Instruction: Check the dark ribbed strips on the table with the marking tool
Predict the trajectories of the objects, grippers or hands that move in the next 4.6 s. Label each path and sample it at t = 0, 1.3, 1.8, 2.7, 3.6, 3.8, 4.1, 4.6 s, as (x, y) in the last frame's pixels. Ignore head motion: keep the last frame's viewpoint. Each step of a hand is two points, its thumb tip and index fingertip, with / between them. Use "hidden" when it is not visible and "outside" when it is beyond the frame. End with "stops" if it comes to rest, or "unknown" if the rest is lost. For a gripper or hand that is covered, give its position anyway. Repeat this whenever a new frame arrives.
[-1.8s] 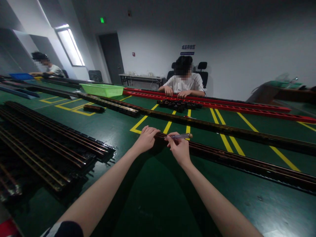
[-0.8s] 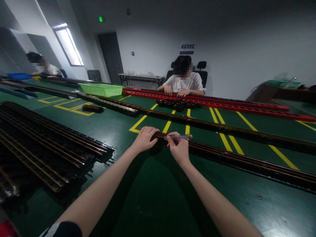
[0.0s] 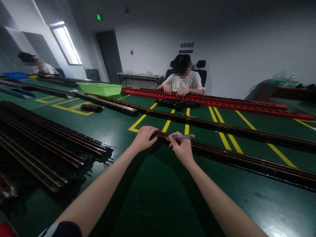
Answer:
pen-shaped marking tool: (182, 137) (187, 137) (192, 141) (194, 139) (199, 140) (201, 140) (202, 146) (207, 144)
long dark ribbed strip: (230, 160) (231, 159) (233, 159) (237, 160) (239, 161) (240, 161) (241, 162) (239, 160)
left hand: (156, 136)/(158, 131) (156, 136)/(158, 131) (156, 136)/(158, 131) (161, 139)/(161, 133) (168, 136)/(173, 134) (170, 139)/(175, 135) (174, 143)/(176, 135) (174, 142)/(176, 136)
right hand: (169, 136)/(168, 139) (173, 136)/(172, 140) (177, 140)/(176, 142) (180, 138)/(179, 142) (185, 138)/(183, 142) (187, 139)/(185, 143) (188, 144)/(185, 145) (192, 142)/(189, 145)

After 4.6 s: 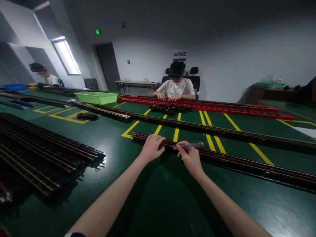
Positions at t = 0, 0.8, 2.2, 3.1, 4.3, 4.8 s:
left hand: (164, 146)/(166, 140) (163, 145)/(166, 140) (157, 144)/(167, 139) (166, 146)/(167, 140) (162, 144)/(167, 139) (159, 144)/(167, 139)

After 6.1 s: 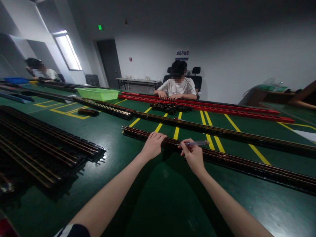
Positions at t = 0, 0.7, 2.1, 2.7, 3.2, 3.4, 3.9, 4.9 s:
pen-shaped marking tool: (195, 144) (198, 143) (199, 148) (199, 144) (197, 142) (199, 142) (201, 142) (198, 143)
long dark ribbed strip: (215, 157) (215, 158) (222, 160) (219, 158) (216, 156) (216, 156) (216, 155) (213, 154)
left hand: (159, 142)/(167, 137) (159, 142)/(167, 137) (170, 145)/(172, 138) (173, 145)/(172, 138) (172, 144)/(168, 137) (173, 143)/(169, 137) (173, 143)/(169, 137) (169, 141)/(171, 136)
right hand: (180, 142)/(180, 146) (183, 142)/(183, 147) (186, 145)/(185, 147) (185, 143)/(185, 144) (183, 141)/(183, 143) (185, 141)/(184, 143) (187, 140)/(186, 145) (184, 141)/(183, 145)

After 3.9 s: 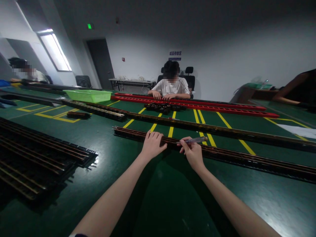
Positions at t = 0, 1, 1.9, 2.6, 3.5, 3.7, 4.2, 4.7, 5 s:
long dark ribbed strip: (208, 152) (206, 152) (205, 150) (204, 150) (205, 151) (204, 152) (203, 151) stops
left hand: (167, 142)/(163, 137) (163, 141)/(165, 136) (156, 141)/(165, 135) (164, 142)/(164, 135) (165, 141)/(164, 136) (163, 141)/(163, 136) (160, 140)/(166, 135) (156, 141)/(164, 136) (156, 141)/(164, 136)

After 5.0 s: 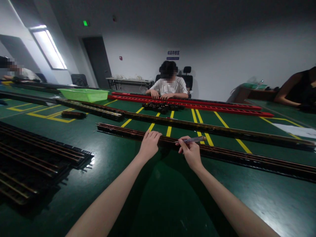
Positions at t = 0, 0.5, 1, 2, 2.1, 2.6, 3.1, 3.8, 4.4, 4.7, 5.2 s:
left hand: (153, 141)/(162, 136) (155, 140)/(162, 134) (160, 142)/(163, 136) (156, 140)/(163, 136) (155, 140)/(163, 136) (159, 142)/(163, 135) (162, 142)/(162, 136) (162, 141)/(162, 136) (160, 140)/(161, 136) (159, 140)/(163, 135) (155, 140)/(163, 135)

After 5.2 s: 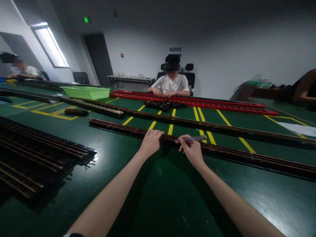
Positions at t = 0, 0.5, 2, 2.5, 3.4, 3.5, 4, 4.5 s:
left hand: (156, 138)/(165, 133) (160, 139)/(164, 133) (164, 140)/(163, 134) (162, 139)/(165, 134) (156, 139)/(166, 134) stops

